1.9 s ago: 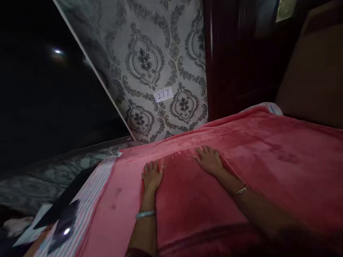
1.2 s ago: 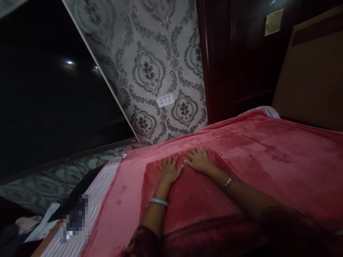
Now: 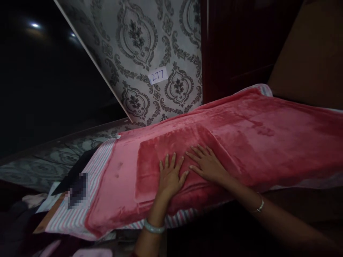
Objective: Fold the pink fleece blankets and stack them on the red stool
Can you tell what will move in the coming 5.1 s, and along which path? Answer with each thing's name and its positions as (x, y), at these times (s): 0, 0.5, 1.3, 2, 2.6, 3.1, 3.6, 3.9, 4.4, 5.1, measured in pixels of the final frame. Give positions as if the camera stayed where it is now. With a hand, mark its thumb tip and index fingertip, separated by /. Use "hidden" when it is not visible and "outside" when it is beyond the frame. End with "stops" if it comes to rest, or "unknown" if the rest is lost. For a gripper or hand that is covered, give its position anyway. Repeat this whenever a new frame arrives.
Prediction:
folded pink fleece blanket: (177, 158) (177, 158) (179, 158) (177, 154) (186, 164) (183, 166) (182, 163) stops
left hand: (186, 170)/(183, 156) (160, 183)/(158, 169) (141, 200)/(149, 180) (122, 175)/(124, 167) (136, 132)/(132, 136) (147, 143)/(146, 143) (172, 141)/(168, 135) (172, 141)/(167, 135) (170, 140)/(164, 135) (161, 143)/(156, 139)
right hand: (188, 165)/(185, 153) (213, 170)/(208, 158) (233, 174)/(218, 154) (233, 140)/(224, 132) unknown

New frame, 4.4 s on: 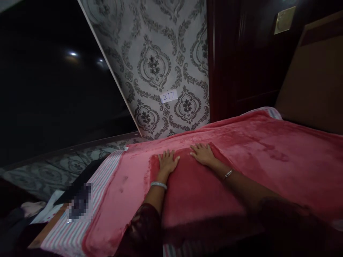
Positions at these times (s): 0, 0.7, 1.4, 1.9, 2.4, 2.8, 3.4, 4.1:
left hand: (178, 157)/(172, 150) (169, 158)/(164, 154) (190, 173)/(186, 163) (183, 196)/(184, 181) (179, 207)/(175, 189) (202, 211)/(196, 189) (176, 218)/(177, 197) (188, 163)/(183, 154)
right hand: (191, 153)/(191, 145) (200, 151)/(200, 146) (193, 168)/(190, 159) (209, 195)/(203, 179) (223, 198)/(214, 184) (207, 199)/(199, 187) (218, 208)/(209, 191) (188, 159)/(186, 151)

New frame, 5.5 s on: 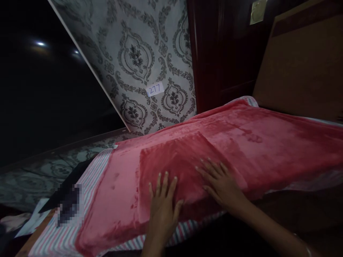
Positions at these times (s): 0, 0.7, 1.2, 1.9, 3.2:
left hand: (175, 197)/(175, 179) (174, 203)/(176, 190) (186, 180)/(179, 166) (185, 180)/(178, 166) (177, 154)/(172, 147)
right hand: (205, 183)/(196, 169) (211, 188)/(201, 179) (187, 176)/(182, 164) (187, 175)/(182, 164) (178, 151)/(176, 145)

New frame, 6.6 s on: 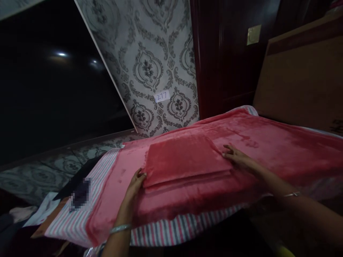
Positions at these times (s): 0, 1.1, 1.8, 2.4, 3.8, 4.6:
left hand: (148, 171)/(143, 167) (177, 149)/(171, 144) (180, 170)/(174, 160) (195, 184)/(193, 168) (165, 182)/(163, 172) (165, 151)/(161, 147)
right hand: (222, 153)/(222, 145) (185, 147)/(187, 140) (191, 166)/(190, 155) (199, 175)/(195, 163) (172, 157)/(173, 149) (177, 150)/(176, 143)

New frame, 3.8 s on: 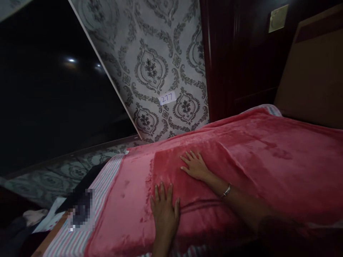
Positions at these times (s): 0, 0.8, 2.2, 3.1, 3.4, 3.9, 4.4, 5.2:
folded pink fleece blanket: (192, 174) (192, 174) (192, 174) (192, 174) (192, 174) (196, 177) (194, 177) (196, 191)
left hand: (173, 200)/(170, 186) (172, 160)/(167, 155) (188, 185)/(182, 170) (199, 209)/(199, 191) (163, 206)/(160, 195) (153, 203)/(152, 187) (161, 177)/(156, 167) (158, 164)/(156, 163)
right hand: (181, 168)/(181, 157) (186, 159)/(185, 151) (212, 178)/(209, 165) (223, 200)/(214, 184) (250, 191)/(244, 175) (236, 164)/(237, 158) (226, 158)/(218, 152) (221, 150)/(217, 146)

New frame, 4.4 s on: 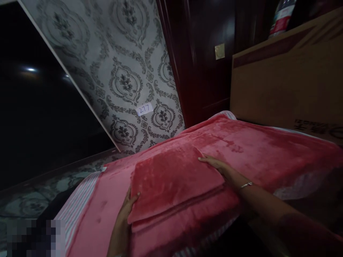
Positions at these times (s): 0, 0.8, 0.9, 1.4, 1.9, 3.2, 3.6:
folded pink fleece blanket: (173, 182) (176, 195) (175, 193) (174, 186) (172, 183) stops
left hand: (141, 189)/(137, 180) (139, 176)/(137, 175) (140, 174)/(136, 172) (140, 175)/(133, 168) unknown
right hand: (198, 160)/(193, 155) (195, 153)/(193, 150) (194, 154)/(192, 149) (190, 152)/(192, 144) (182, 172)/(181, 160) (185, 194)/(179, 180) (216, 182)/(212, 170)

